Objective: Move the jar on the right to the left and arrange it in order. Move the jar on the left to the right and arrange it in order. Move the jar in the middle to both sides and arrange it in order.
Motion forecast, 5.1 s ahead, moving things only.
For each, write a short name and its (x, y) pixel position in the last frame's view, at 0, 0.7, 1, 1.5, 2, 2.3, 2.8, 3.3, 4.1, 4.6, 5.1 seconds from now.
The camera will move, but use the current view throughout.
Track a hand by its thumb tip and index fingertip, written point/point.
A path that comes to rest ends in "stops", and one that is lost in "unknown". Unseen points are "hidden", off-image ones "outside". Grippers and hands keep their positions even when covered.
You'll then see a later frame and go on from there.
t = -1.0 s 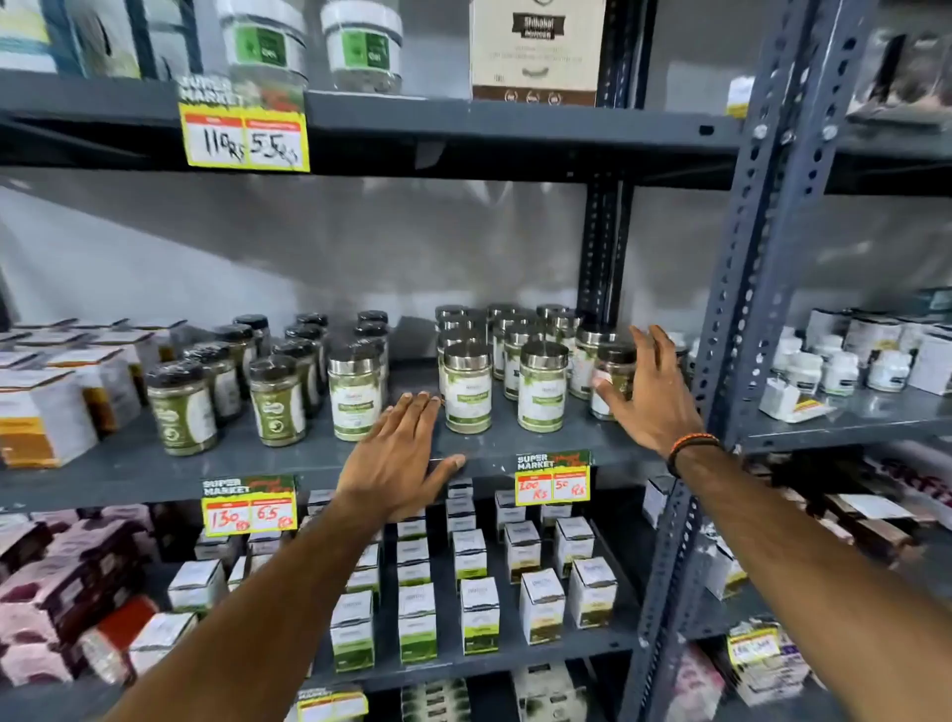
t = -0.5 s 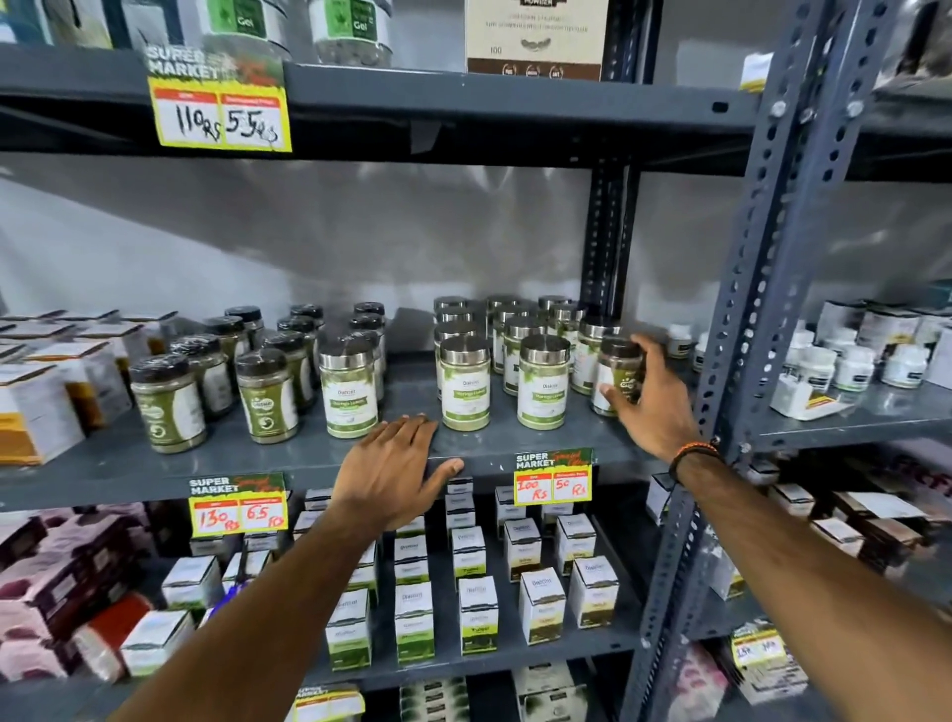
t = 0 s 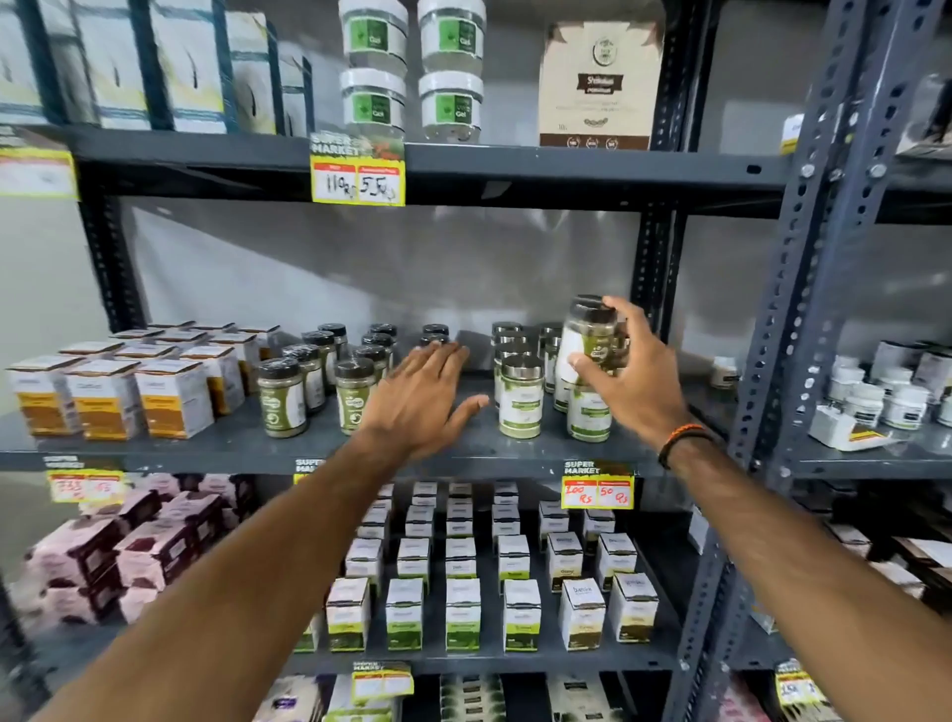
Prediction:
olive-green jar with dark lid: (588, 342) (378, 405) (381, 411) stops
white-and-green labelled jar with silver lid: (424, 388) (424, 388) (424, 388) (424, 388) (421, 391) (434, 375) (602, 330) (668, 397) stops
left hand: (485, 392)/(460, 347) (254, 423)/(223, 393) (269, 441)/(244, 415) (268, 441)/(249, 427) (268, 442)/(249, 429) (261, 421)/(234, 393) (457, 362)/(426, 315) (512, 452)/(481, 418) (512, 455)/(480, 427) stops
right hand: (573, 357)/(607, 301) (366, 417)/(391, 359) (365, 424)/(394, 367) (407, 394)/(438, 356) (412, 404)/(434, 353) (424, 381)/(452, 332) (594, 335)/(624, 283) (660, 401)/(684, 359) (640, 433)/(666, 420) (638, 431)/(662, 415) (640, 433)/(672, 419)

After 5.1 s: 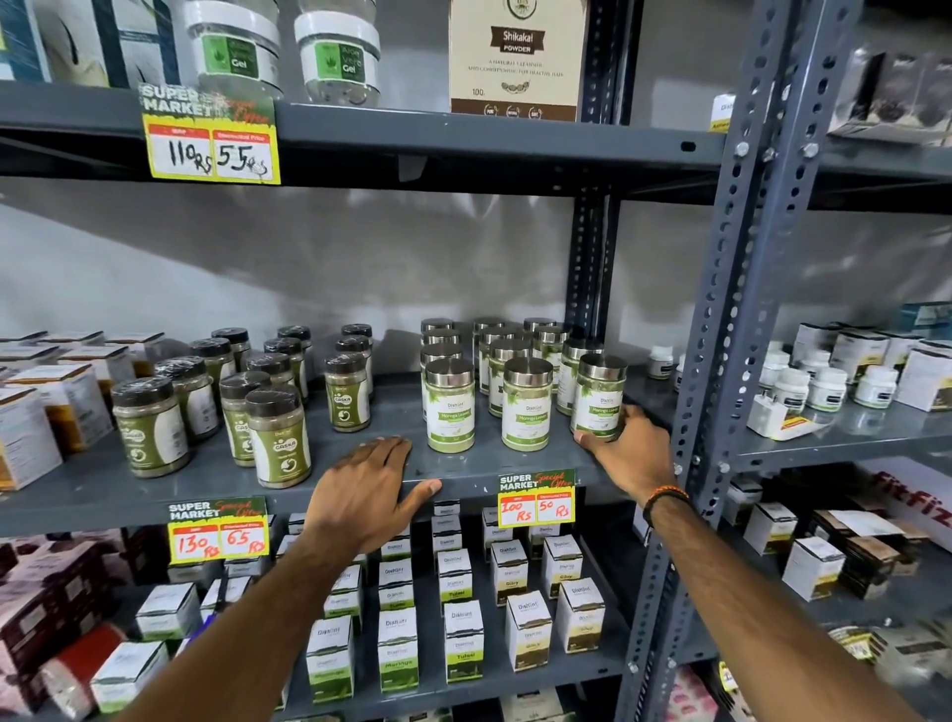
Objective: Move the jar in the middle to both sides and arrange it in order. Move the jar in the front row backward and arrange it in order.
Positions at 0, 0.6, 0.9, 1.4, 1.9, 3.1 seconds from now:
olive-green jar with dark lid: (278, 436) (278, 436) (278, 436) (279, 436) (326, 423) (340, 410)
left hand: (436, 478)/(403, 445) (336, 389)/(301, 333) (133, 417)/(98, 363) (134, 483)/(105, 442) (133, 488)/(118, 463) (130, 489)/(112, 468)
right hand: (578, 437)/(611, 418) (393, 411)/(415, 354) (268, 436)/(303, 359) (258, 457)/(286, 385) (295, 453)/(351, 376) (297, 452)/(348, 444)

